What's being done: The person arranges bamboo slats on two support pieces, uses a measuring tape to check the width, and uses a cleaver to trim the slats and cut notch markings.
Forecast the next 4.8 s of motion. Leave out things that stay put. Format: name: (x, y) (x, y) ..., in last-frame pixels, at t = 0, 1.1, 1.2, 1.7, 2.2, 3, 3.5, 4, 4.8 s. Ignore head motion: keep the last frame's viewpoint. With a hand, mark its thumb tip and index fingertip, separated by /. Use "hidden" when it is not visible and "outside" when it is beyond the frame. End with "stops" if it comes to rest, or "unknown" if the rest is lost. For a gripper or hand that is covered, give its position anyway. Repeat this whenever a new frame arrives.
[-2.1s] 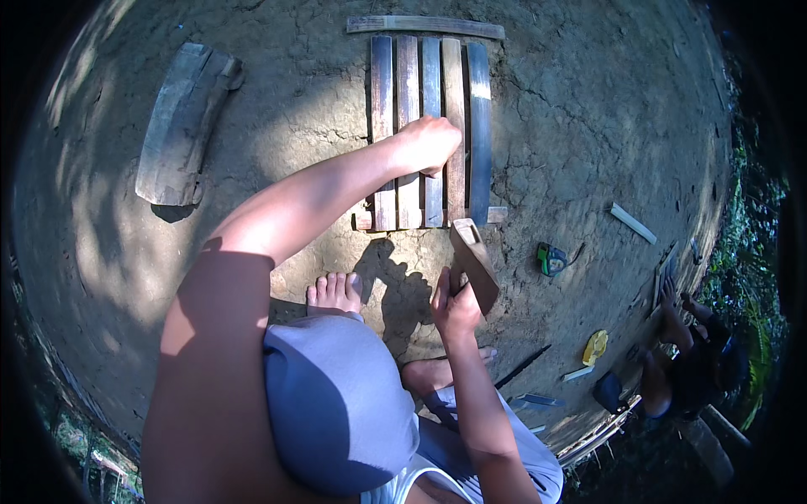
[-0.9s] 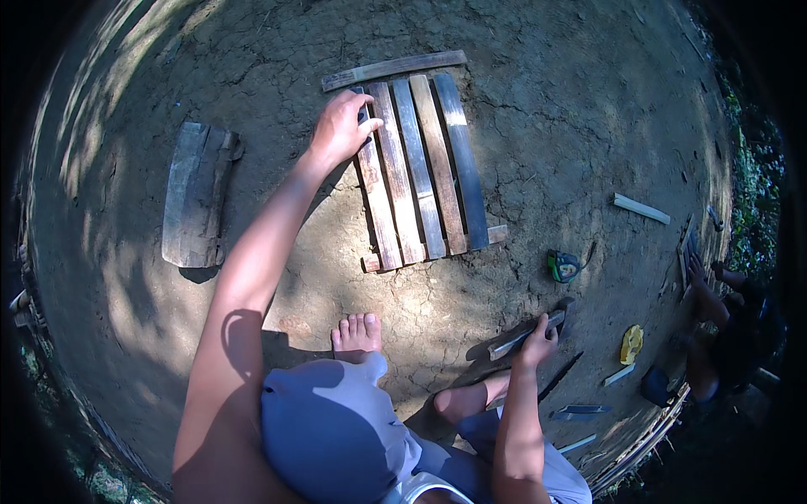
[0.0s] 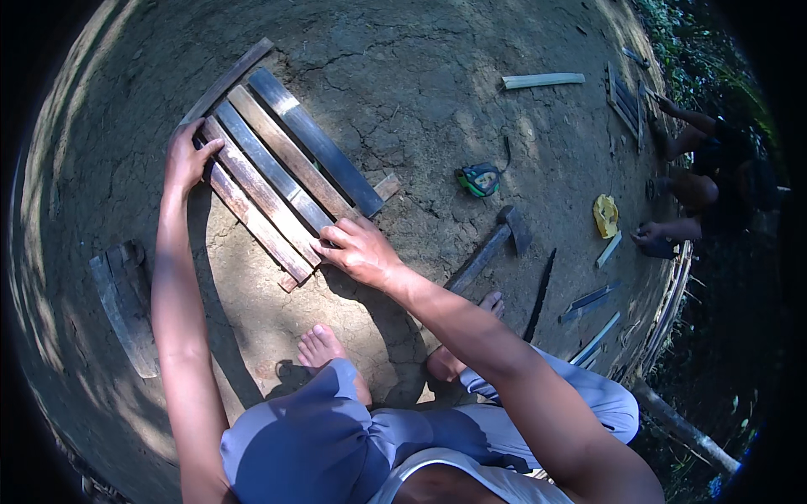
left hand: (219, 140)/(202, 118) (164, 195)/(153, 177) (173, 194)/(160, 176) (201, 179)/(185, 159) (289, 230)/(286, 210) (235, 122)/(216, 108) (236, 121)/(215, 108) (222, 117)/(206, 104) (324, 272)/(326, 266)
right hand: (332, 256)/(316, 246) (598, 213)/(600, 214) (602, 216)/(603, 217) (629, 209)/(633, 208) (364, 250)/(355, 244) (336, 260)/(325, 248) (337, 257)/(326, 249) (339, 254)/(327, 245) (333, 264)/(329, 263)

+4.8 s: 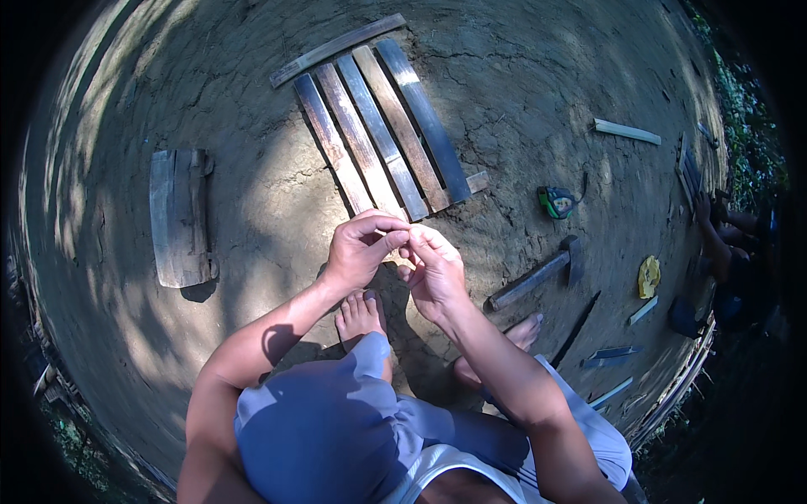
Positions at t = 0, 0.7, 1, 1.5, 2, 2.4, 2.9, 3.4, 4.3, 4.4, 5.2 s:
hatchet with wooden handle: (543, 273) (536, 275) (544, 280) (563, 236) (422, 249) (435, 247) (446, 246) (434, 249) (440, 244) (443, 252) (496, 257)
left hand: (404, 236)/(407, 231) (389, 214)/(386, 213) (393, 215)/(391, 213) (391, 218)/(390, 214) (387, 221)/(389, 214) (391, 219)/(392, 215) (376, 183)/(376, 159) (370, 170)/(363, 133) (369, 169)/(367, 124) stops
right hand: (413, 232)/(409, 230) (546, 255)/(570, 263) (551, 257)/(553, 266) (553, 224)/(560, 229) (425, 268)/(431, 236) (427, 262)/(436, 243) (434, 263)/(448, 238) (425, 265)/(436, 237) (426, 254)/(437, 222) (427, 255)/(437, 224) (487, 271)/(501, 250)

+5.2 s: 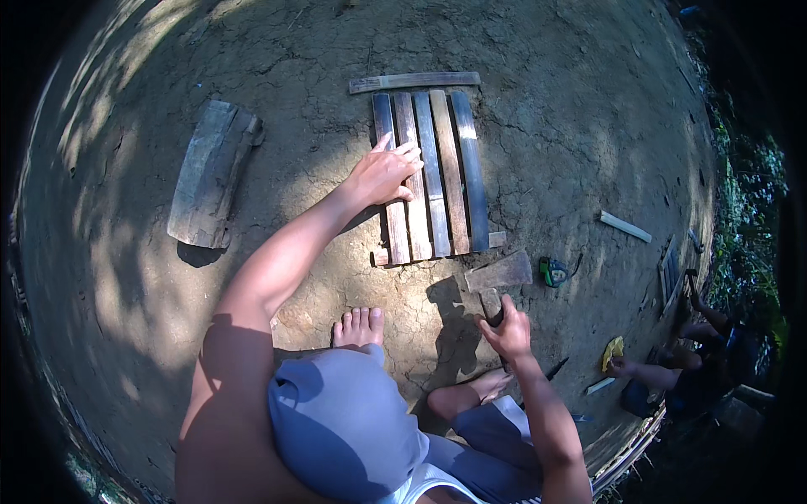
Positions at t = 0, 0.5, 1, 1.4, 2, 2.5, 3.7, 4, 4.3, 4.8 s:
hatchet with wooden handle: (493, 306) (548, 333) stops
panel of five bamboo slats: (431, 174) (431, 174) (431, 174) (430, 176) (426, 175) (416, 145) (418, 149) (416, 150) (418, 151) (423, 150)
left hand: (411, 200)/(419, 159) (352, 95)/(357, 75) (368, 246)/(360, 239) (373, 272)/(370, 255) (372, 271)/(374, 263) (369, 238)/(371, 231) (368, 202)/(359, 190) (377, 205)/(371, 199) (380, 205)/(373, 200) (380, 189)/(366, 174)
right hand: (480, 317)/(495, 302) (527, 344)/(536, 330) (469, 207)/(481, 203) (485, 231)/(492, 226) (491, 243)/(488, 228) (481, 216)/(479, 201) (482, 178)/(489, 167) (459, 182)/(474, 159) (463, 182)/(473, 160) (465, 181)/(479, 160)

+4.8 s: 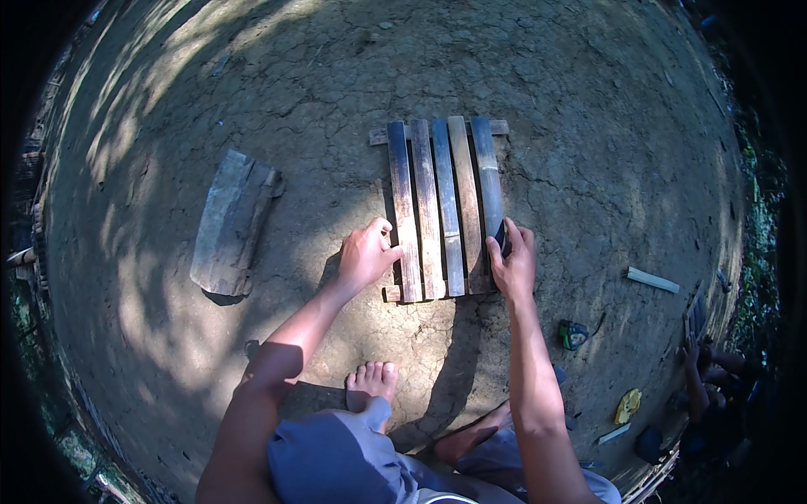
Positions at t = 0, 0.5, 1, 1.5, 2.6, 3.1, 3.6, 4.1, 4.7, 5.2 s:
panel of five bamboo slats: (448, 205) (443, 205) (443, 205) (443, 205) (445, 205) (445, 214) (427, 233) (410, 221) (432, 221) (430, 224)
bamboo support strip: (439, 129) (439, 129) (439, 129) (439, 129) (442, 130) (511, 152) (439, 300) (429, 297) stops
left hand: (402, 247)/(389, 230) (450, 200)/(435, 157) (447, 202)/(435, 158) (421, 199)/(404, 165) (417, 304)/(423, 301) (354, 255)/(352, 248) (432, 132)/(421, 123) (362, 258)/(354, 248) (387, 244)/(382, 233) (387, 249)/(377, 240)
right hand: (490, 240)/(506, 216) (435, 216)/(467, 180) (454, 198)/(470, 170) (514, 212)/(524, 187) (503, 146)/(490, 123) (543, 197)/(534, 196) (396, 328)/(397, 319) (482, 262)/(493, 245) (482, 237)/(485, 230) (478, 241)/(482, 229)

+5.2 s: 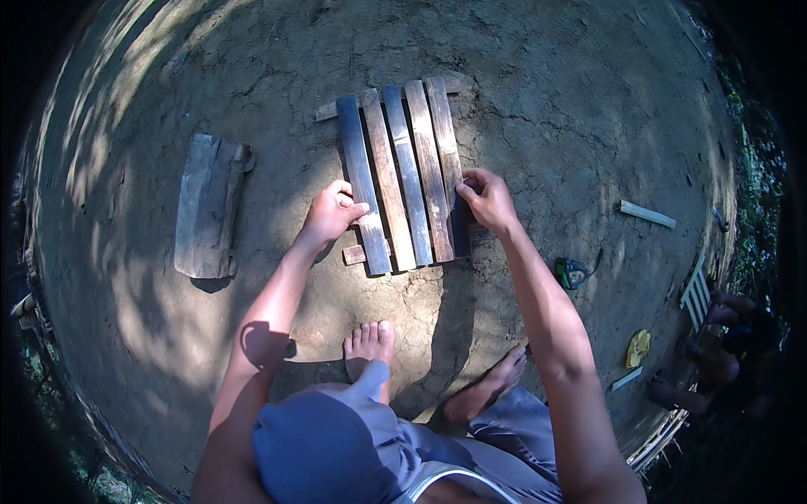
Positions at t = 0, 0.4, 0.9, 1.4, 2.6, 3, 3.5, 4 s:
green and black tape measure: (570, 273) (570, 273) (570, 273) (570, 273) (570, 273) (541, 278) (442, 307) (507, 229)
left hand: (365, 206)/(355, 199) (362, 202)/(352, 196) (388, 231)/(372, 183) (379, 190)/(347, 154) (335, 266)/(330, 245) (400, 277)/(400, 258) (410, 303)/(406, 303) (353, 249)/(354, 251)
right hand: (458, 185)/(461, 175) (457, 183)/(460, 173) (492, 185)/(495, 168) (554, 273)/(556, 246) (554, 241)/(573, 215) (527, 301)/(539, 260) (440, 324)/(447, 286) (497, 242)/(509, 211)

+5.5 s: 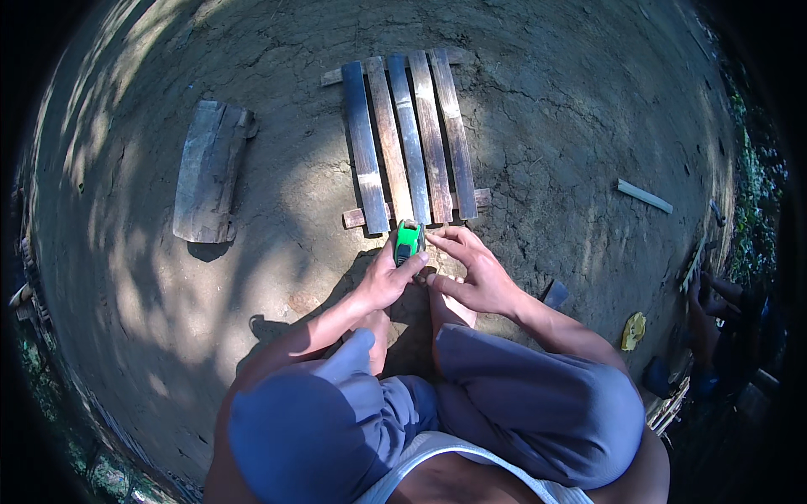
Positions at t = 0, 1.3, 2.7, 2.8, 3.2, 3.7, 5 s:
green and black tape measure: (407, 242) (346, 225) stops
left hand: (428, 257)/(423, 237) (350, 236)/(334, 218) (355, 234)/(340, 215) stops
right hand: (433, 272)/(436, 223) (477, 197)/(474, 197) stops

